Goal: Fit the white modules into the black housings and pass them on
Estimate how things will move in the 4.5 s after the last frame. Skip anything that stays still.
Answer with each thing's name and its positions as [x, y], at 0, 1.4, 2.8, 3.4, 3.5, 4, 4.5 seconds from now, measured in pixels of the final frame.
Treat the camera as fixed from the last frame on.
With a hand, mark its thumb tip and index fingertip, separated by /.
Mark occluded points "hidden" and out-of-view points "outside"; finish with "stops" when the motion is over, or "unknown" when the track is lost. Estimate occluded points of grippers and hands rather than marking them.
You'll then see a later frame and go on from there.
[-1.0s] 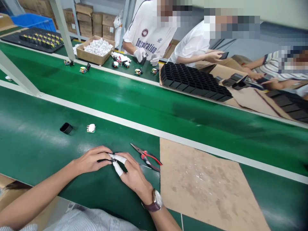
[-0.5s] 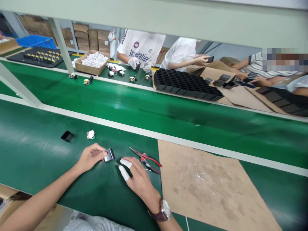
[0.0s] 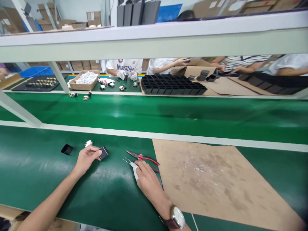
black housing with white module fitted: [103, 153] [127, 122] stops
black housing: [67, 150] [89, 163] [99, 163] [99, 163] [99, 163] [108, 169] [107, 169]
white module: [89, 144] [89, 144] [116, 171] stops
white module: [25, 121] [25, 121] hidden [93, 146] stops
left hand: [101, 151]/[98, 151] [93, 163]/[96, 158] unknown
right hand: [143, 173]/[132, 166] [109, 162]/[104, 156] [119, 173]/[114, 161] [118, 175]/[116, 160] [117, 176]/[115, 161] [118, 180]/[115, 170] [119, 184]/[112, 173]

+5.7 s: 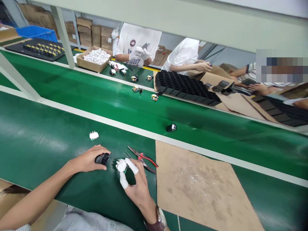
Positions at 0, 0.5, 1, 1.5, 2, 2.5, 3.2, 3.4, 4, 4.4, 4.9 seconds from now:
white module: [121, 166] [111, 165] [111, 163] [110, 163] [110, 160] stops
metal tweezers: [129, 157] [129, 157] [129, 157] [129, 157] [129, 157] [126, 165] [123, 164] [123, 163] [123, 163] [121, 163] [120, 163]
left hand: [106, 168]/[112, 153] [109, 167]/[116, 154] [110, 167]/[115, 156] [111, 170]/[117, 158] [109, 167]/[116, 157] [110, 170]/[114, 156] stops
right hand: [126, 171]/[125, 159] [116, 171]/[115, 157] [115, 169]/[113, 154] [114, 171]/[112, 163] [116, 171]/[115, 161] [130, 171]/[124, 164] [130, 171]/[125, 174] [127, 169]/[122, 172] [130, 169]/[125, 171] [125, 166]/[122, 170] [124, 167]/[121, 172]

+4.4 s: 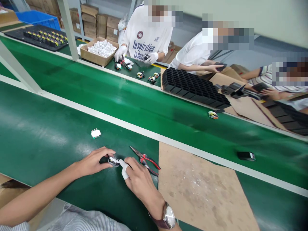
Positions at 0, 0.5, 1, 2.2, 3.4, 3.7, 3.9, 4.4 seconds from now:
metal tweezers: [124, 164] [123, 165] [122, 165] [123, 165] [143, 176] [143, 176] [130, 167] [124, 171]
left hand: [111, 165]/[115, 154] [111, 165]/[116, 154] [111, 165]/[115, 154] [111, 165]/[116, 154] [110, 164]/[112, 158] [110, 165]/[112, 158] [110, 165]/[112, 157] [114, 172]/[117, 160]
right hand: [128, 168]/[124, 172] [126, 168]/[123, 174] [128, 170]/[123, 174] [129, 171]/[125, 176] [118, 168]/[113, 161] [125, 168]/[125, 158] [135, 172]/[130, 163] [133, 180]/[125, 173]

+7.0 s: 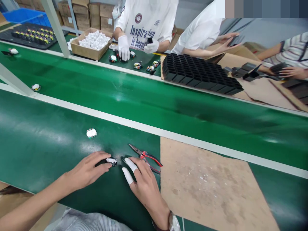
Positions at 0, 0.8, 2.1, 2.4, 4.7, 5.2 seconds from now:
black housing: [112, 162] [105, 99] [128, 106] [128, 106] hidden hidden
white module: [112, 160] [105, 98] [128, 104] [128, 104] hidden hidden
white module: [91, 133] [91, 133] [91, 133] [98, 141] hidden hidden
metal tweezers: hidden [129, 165] [134, 153] stops
left hand: [104, 169]/[111, 164] [105, 110]/[106, 106] [92, 144]/[93, 131] [99, 145]/[103, 133] [7, 190]/outside [7, 188]/outside
right hand: [128, 169]/[125, 158] [136, 171]/[131, 166] [132, 163]/[129, 157] [124, 166]/[116, 163] unknown

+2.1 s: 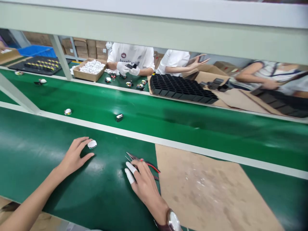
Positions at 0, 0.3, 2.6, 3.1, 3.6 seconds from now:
white module: [92, 144] [98, 152] hidden hidden [100, 156]
left hand: [93, 153]/[93, 142] [99, 155]/[102, 143] outside outside outside
right hand: [129, 169]/[126, 163] [123, 174]/[115, 171] unknown

